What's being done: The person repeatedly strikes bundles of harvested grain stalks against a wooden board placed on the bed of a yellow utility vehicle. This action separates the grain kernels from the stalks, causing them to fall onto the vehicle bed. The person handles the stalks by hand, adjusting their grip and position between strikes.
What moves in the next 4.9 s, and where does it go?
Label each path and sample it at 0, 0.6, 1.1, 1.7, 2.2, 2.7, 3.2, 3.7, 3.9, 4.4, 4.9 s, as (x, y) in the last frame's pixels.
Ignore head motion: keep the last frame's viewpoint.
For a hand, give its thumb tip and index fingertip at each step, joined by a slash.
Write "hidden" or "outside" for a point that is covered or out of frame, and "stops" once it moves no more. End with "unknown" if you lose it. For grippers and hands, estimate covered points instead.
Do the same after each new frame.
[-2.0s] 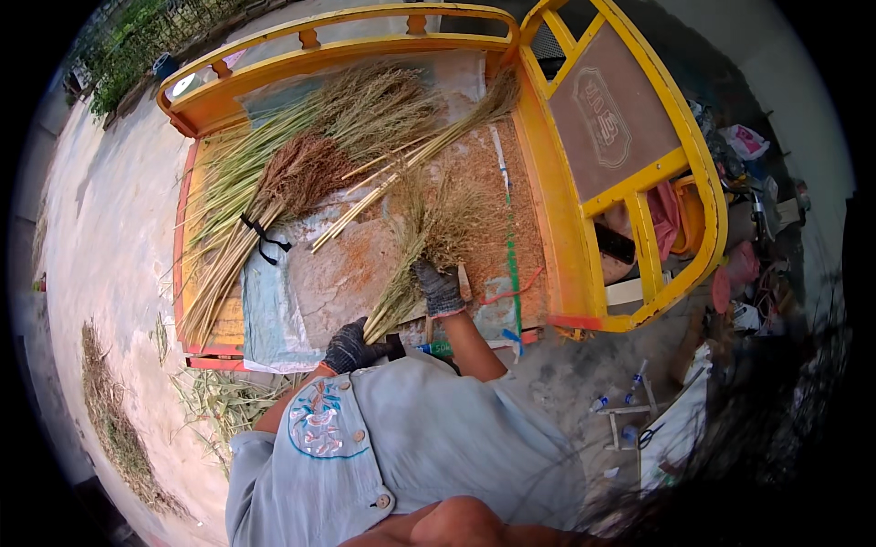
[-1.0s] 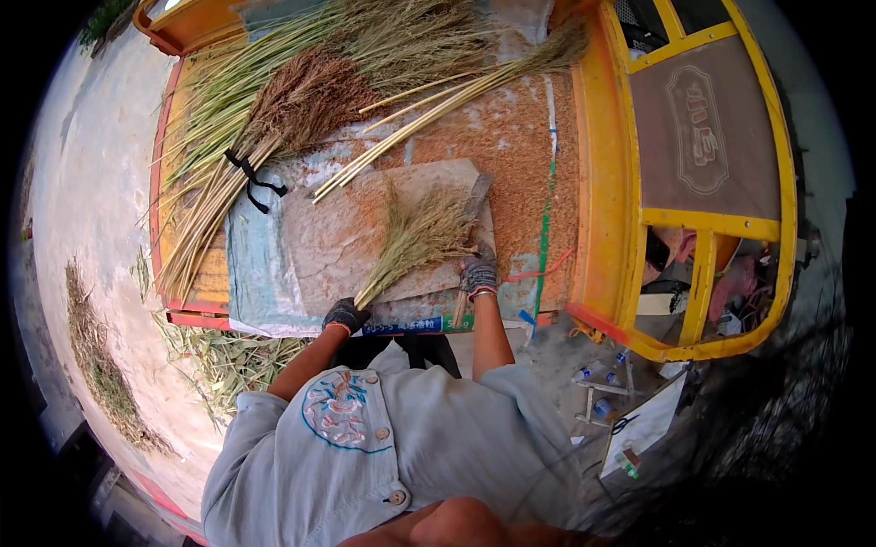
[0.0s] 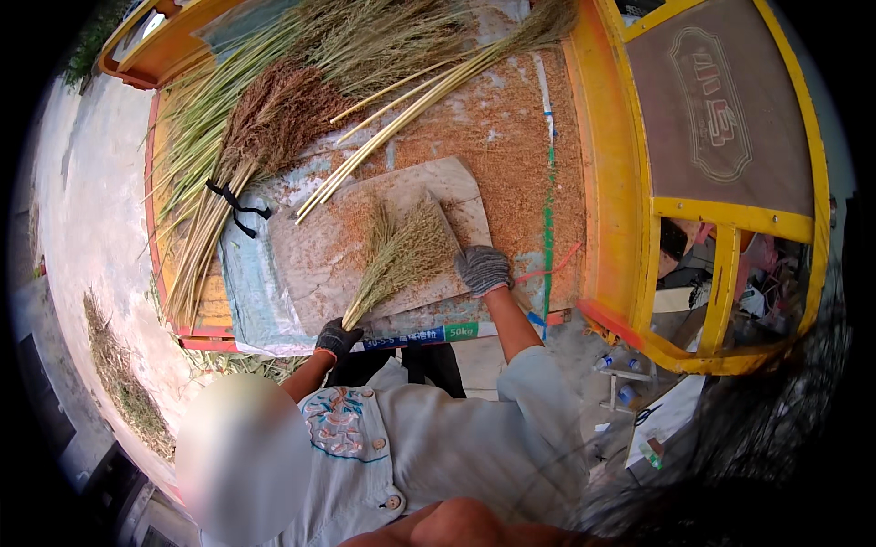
greenish sorghum stalk bundle: (386, 273) (383, 272) (380, 274) (377, 277) (400, 265) (398, 266) (401, 270) (395, 280) (396, 275) (378, 276) (358, 289)
long knife with wooden handle: (450, 235) (483, 226) (439, 228) (469, 226) (381, 313) (477, 219) (446, 223) (456, 237) (402, 295) (452, 217) (495, 216)
left hand: (362, 332)/(350, 329) (357, 334)/(344, 329) (351, 327)/(338, 323) (345, 326)/(333, 319) (369, 300)/(374, 319) (369, 304)/(370, 324) (370, 308)/(375, 325) (377, 324)/(375, 329) (370, 313)/(372, 330) (362, 318)/(362, 329) (344, 334)/(343, 342)
right hand: (454, 260)/(467, 261) (471, 239)/(482, 246) (444, 248)/(457, 252) (463, 242)/(474, 251) (395, 329)/(397, 318) (468, 238)/(480, 235) (447, 238)/(458, 238) (449, 265)/(458, 258) (422, 305)/(430, 297) (449, 242)/(460, 239) (489, 226)/(498, 233)

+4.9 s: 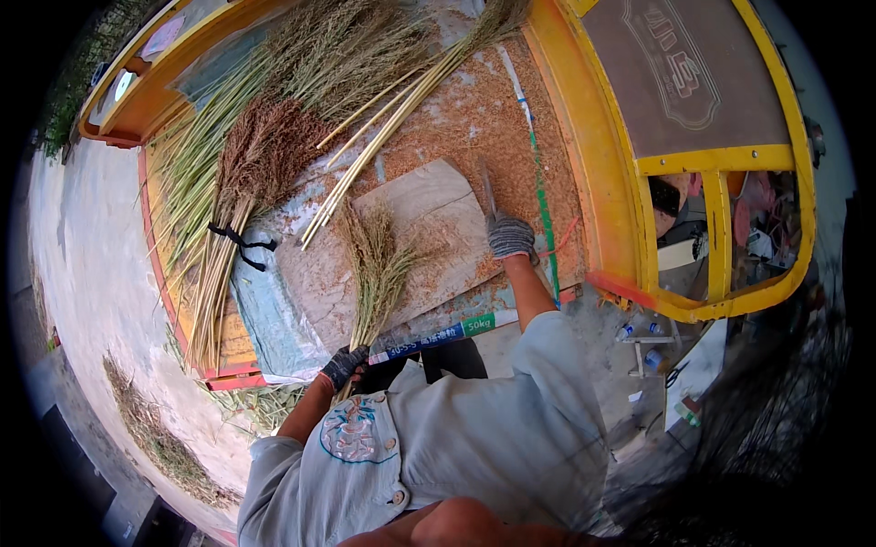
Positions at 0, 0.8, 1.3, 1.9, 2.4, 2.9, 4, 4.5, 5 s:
greenish sorghum stalk bundle: (372, 301) (346, 288) (370, 259) (416, 236) (392, 241) (412, 204) (449, 69) (435, 79) (424, 94)
long knife with wooden handle: (491, 208) (452, 258) (515, 286) (514, 297) (471, 269) (429, 229) (461, 245) stops
left hand: (367, 347)/(367, 354) (358, 354)/(350, 352) (382, 320)/(367, 306) (395, 297)/(381, 288) (385, 315)/(365, 305) (408, 272)/(394, 278) (369, 225)/(350, 219) (376, 160)/(362, 149) (332, 313)/(316, 311)
right hand: (487, 218)/(497, 223) (463, 274)/(470, 270) (505, 303)/(510, 303) (510, 313)/(512, 311) (472, 280)/(475, 272) (436, 252)/(441, 243) (472, 46)/(475, 50) (498, 294)/(502, 298) (471, 254)/(485, 238)

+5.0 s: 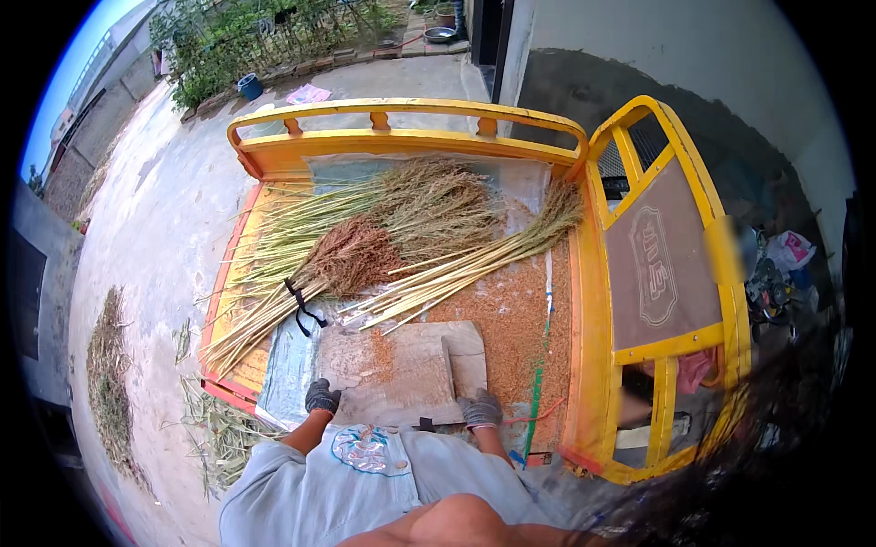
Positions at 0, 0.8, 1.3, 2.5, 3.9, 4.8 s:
long knife with wooden handle: (450, 376) (439, 386) hidden hidden hidden (384, 426)
reddish sorghum stalk bundle: hidden hidden hidden (279, 307) (379, 374) (417, 390)
left hand: (337, 395)/(325, 388) (323, 450)/(320, 451) (292, 329)/(290, 321) (281, 317)/(280, 316) (349, 407)/(348, 408) (370, 422)/(361, 414)

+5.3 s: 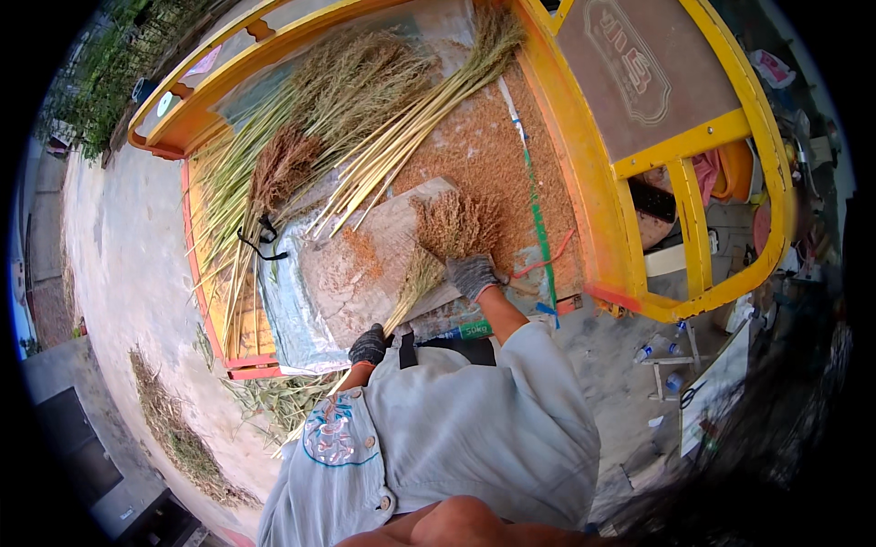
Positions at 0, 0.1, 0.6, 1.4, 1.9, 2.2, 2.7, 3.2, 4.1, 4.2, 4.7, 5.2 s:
long knife with wooden handle: (441, 261) (445, 252) (417, 283) (480, 197) (442, 264) (424, 242) (449, 208) (442, 216) (502, 216) (500, 216) (441, 225) (479, 188)
reddish sorghum stalk bundle: (424, 273) (426, 271) (420, 264) (395, 293) (413, 256) (406, 267) (401, 273) (390, 280) (394, 239) (398, 240) (409, 261) (405, 268)
left hand: (393, 337)/(380, 335) (394, 336)/(380, 335) (392, 329)/(386, 334) (353, 352)/(357, 363) (374, 316)/(377, 332) (376, 323)/(380, 335) (366, 334)/(372, 344) (344, 354)/(349, 364) (369, 330)/(357, 326) (376, 326)/(362, 324) (383, 334)/(372, 339) (378, 338)/(370, 346)
right hand: (455, 270)/(458, 264) (459, 265)/(464, 259) (439, 287)/(443, 280) (488, 218)/(491, 217) (445, 279)/(455, 271) (440, 263)/(441, 258) (467, 231)/(468, 226) (454, 242)/(455, 234) (491, 233)/(497, 240) (487, 235)/(494, 242) (457, 239)/(458, 237) (474, 211)/(479, 214)

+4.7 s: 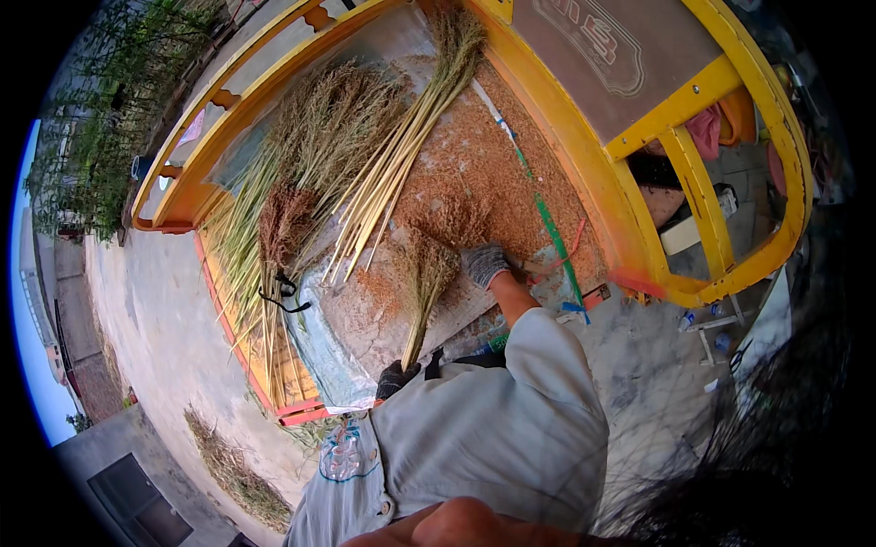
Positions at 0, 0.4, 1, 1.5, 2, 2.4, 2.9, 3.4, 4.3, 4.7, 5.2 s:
long knife with wooden handle: (449, 246) (479, 201) (465, 223) (442, 281) (462, 231) (504, 220) (458, 296) (467, 312) (449, 292) (452, 227) (437, 293)
reddish sorghum stalk bundle: (427, 287) (423, 296) (420, 300) (418, 308) (420, 312) (418, 290) (425, 288) (425, 282) (433, 285) (435, 290) (429, 285)
left hand: (415, 364)/(407, 369) (409, 370)/(405, 377) (402, 378)/(401, 388) (397, 380)/(398, 391) (384, 386)/(388, 399) (389, 369)/(396, 384) (413, 349)/(419, 353) (415, 331)/(417, 339) (434, 348)/(417, 345) (432, 356)/(423, 355) (419, 366)/(416, 370)
right hand: (467, 257)/(469, 254) (478, 225)/(485, 226) (485, 251)/(490, 252) (458, 299)/(464, 294) (477, 249)/(483, 246) (499, 248)/(508, 250) (471, 319)/(481, 310) (480, 335)/(487, 325) (463, 311)/(472, 308) (468, 252)/(471, 251) (448, 297)/(452, 286)

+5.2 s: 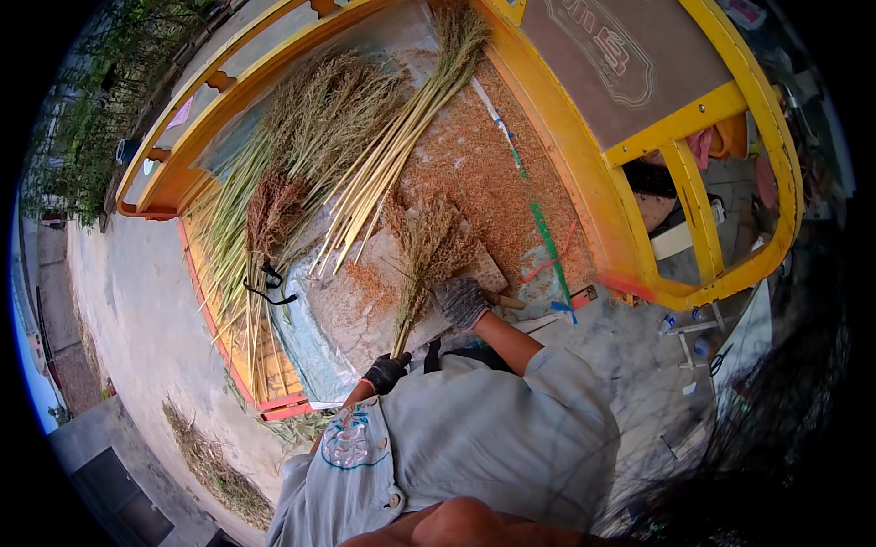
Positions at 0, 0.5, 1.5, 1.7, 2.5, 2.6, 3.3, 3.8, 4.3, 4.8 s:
long knife with wooden handle: (427, 289) (455, 224) (442, 254) (467, 222) (416, 316) (427, 298) (414, 335) (433, 290) (466, 228) (475, 213)
reddish sorghum stalk bundle: (419, 280) (416, 287) (420, 290) (421, 288) (422, 290) (419, 295) (410, 298) (421, 302) (423, 306) (420, 311)
left hand: (407, 362)/(403, 365) (406, 360)/(405, 371) (408, 366)/(399, 370) (410, 362)/(399, 367) (410, 366)/(396, 368) (408, 368)/(395, 369) (392, 375)/(401, 380) (418, 369)/(414, 370) (411, 365)/(411, 381) (410, 375)/(413, 389)
right hand: (439, 293)/(443, 282) (458, 250)/(467, 248) (463, 268)/(468, 264) (471, 241)/(481, 241) (444, 311)/(447, 306) (448, 308)/(450, 301) (438, 344)/(445, 336) (456, 309)/(458, 302) (477, 252)/(485, 248) (487, 237)/(493, 234)

